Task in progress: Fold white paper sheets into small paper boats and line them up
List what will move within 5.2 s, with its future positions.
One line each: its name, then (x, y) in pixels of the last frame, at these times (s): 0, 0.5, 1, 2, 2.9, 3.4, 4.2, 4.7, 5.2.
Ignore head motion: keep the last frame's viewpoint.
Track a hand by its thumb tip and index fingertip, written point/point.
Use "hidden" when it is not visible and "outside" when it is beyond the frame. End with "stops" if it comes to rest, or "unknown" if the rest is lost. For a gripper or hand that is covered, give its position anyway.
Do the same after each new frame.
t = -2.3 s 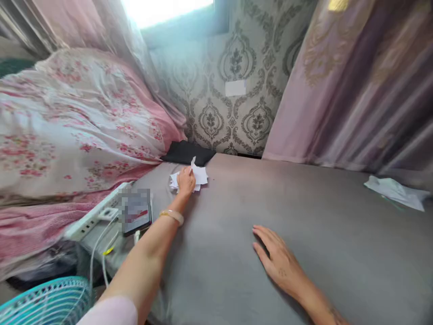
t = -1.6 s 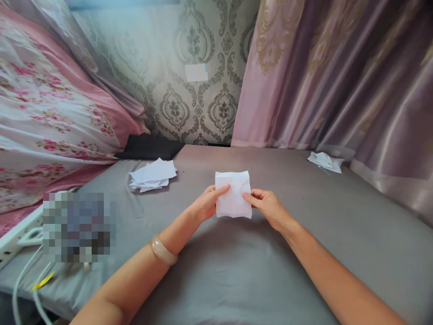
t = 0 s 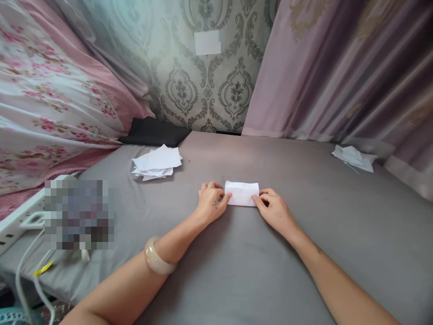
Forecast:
white paper sheet: (242, 193) (240, 195) (239, 192) (242, 195) (242, 196) (244, 196) (254, 208) (246, 197) (248, 203)
left hand: (231, 194)/(225, 204) (229, 197)/(223, 204) (233, 210)/(247, 198) (235, 206)/(244, 201) (238, 209)/(233, 201) (235, 194)/(238, 194) (245, 206)/(239, 209) (235, 192)/(235, 198) (237, 206)/(244, 206)
right hand: (253, 196)/(255, 206) (252, 196)/(259, 207) (249, 207)/(234, 192) (254, 201)/(245, 190) (247, 209)/(251, 190) (252, 197)/(249, 195) (259, 191)/(252, 191) (252, 196)/(252, 190) (258, 194)/(258, 190)

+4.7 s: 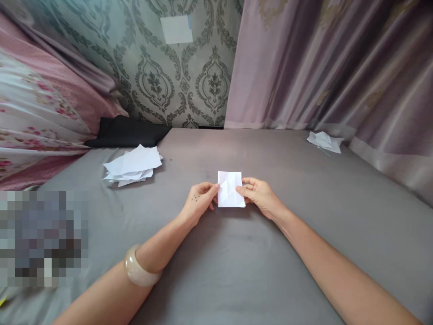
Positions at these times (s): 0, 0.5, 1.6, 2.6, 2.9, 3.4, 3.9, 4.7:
left hand: (219, 185)/(220, 192) (223, 200)/(230, 199) (223, 189)/(222, 196) (221, 189)/(224, 186) (226, 198)/(228, 198) (215, 206)/(227, 195) (221, 192)/(219, 194) (224, 195)/(225, 195)
right hand: (236, 188)/(236, 182) (242, 185)/(243, 181) (239, 187)/(241, 196) (240, 187)/(244, 192) (234, 195)/(223, 185) (222, 210)/(222, 189) (237, 194)/(234, 186) (237, 194)/(237, 174)

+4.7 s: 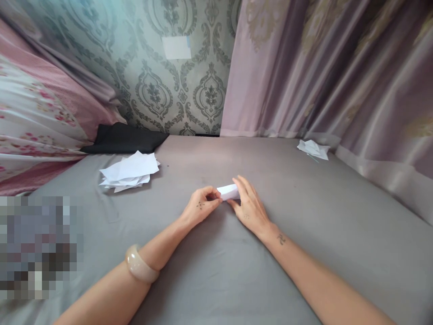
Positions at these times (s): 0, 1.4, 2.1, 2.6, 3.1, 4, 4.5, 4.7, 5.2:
white paper sheet: (228, 192) (221, 189) (222, 189) (222, 189) (222, 189) (223, 187) (221, 188) stops
left hand: (220, 199)/(220, 200) (217, 198)/(220, 201) (217, 196)/(216, 200) (206, 190)/(211, 190) (216, 196)/(215, 199) (217, 198)/(227, 201) (211, 187)/(212, 183) (207, 194)/(211, 181) (218, 209)/(225, 201)
right hand: (232, 198)/(232, 179) (231, 195)/(229, 202) (232, 195)/(234, 202) (231, 195)/(234, 202) (231, 195)/(234, 201) (227, 204)/(221, 198) (220, 208)/(220, 198) (220, 204)/(217, 195) (230, 195)/(222, 194)

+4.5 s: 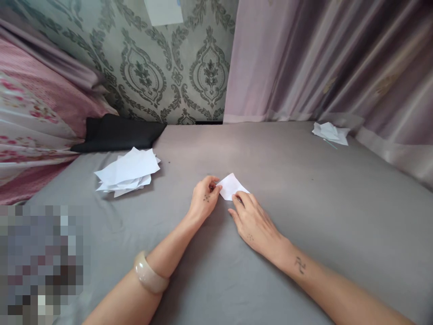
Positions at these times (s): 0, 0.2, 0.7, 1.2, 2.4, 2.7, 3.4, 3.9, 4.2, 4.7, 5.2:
left hand: (219, 186)/(219, 180) (216, 195)/(218, 179) (229, 212)/(236, 201) (229, 203)/(234, 202) (231, 189)/(228, 193) (231, 189)/(227, 193) (229, 189)/(227, 193) (229, 189)/(227, 192) (229, 189)/(227, 192) (245, 209)/(238, 196) (232, 206)/(223, 190)
right hand: (231, 211)/(230, 198) (231, 206)/(227, 195) (241, 195)/(233, 193) (251, 203)/(236, 198) (254, 201)/(237, 192) (255, 202)/(236, 196) (254, 203)/(235, 199) (251, 202)/(236, 201) (250, 200)/(237, 202) (250, 202)/(233, 197) (246, 207)/(234, 197)

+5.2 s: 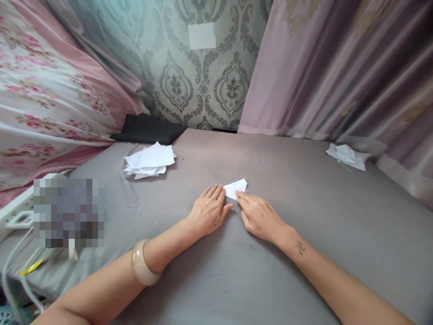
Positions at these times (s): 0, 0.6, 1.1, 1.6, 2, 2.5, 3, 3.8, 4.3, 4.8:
white paper sheet: (235, 190) (235, 196) stops
left hand: (232, 205)/(226, 191) (230, 199)/(230, 205) (232, 197)/(231, 189) (231, 197)/(230, 190) (231, 197)/(230, 190) (230, 197)/(229, 191) (230, 198)/(231, 189) (230, 197)/(231, 189) (231, 197)/(233, 191) (231, 196)/(231, 199)
right hand: (245, 209)/(235, 199) (233, 204)/(235, 210) (236, 203)/(239, 189) (236, 203)/(239, 192) (236, 204)/(240, 188) (237, 203)/(251, 193) (237, 203)/(247, 194) (238, 205)/(242, 193) (238, 199)/(238, 197) (245, 198)/(237, 200)

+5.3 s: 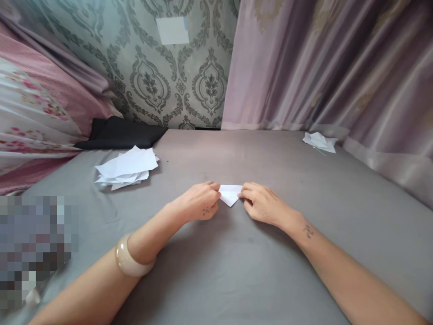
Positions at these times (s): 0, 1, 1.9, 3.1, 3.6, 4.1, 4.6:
left hand: (217, 201)/(215, 205) (223, 192)/(220, 192) (222, 196)/(216, 200) (219, 190)/(213, 197) (217, 190)/(218, 186) (220, 204)/(223, 204) (226, 196)/(222, 199)
right hand: (245, 197)/(236, 201) (238, 195)/(237, 191) (242, 197)/(240, 201) (242, 191)/(247, 199) (243, 192)/(248, 198) (243, 202)/(227, 195) (253, 202)/(241, 199)

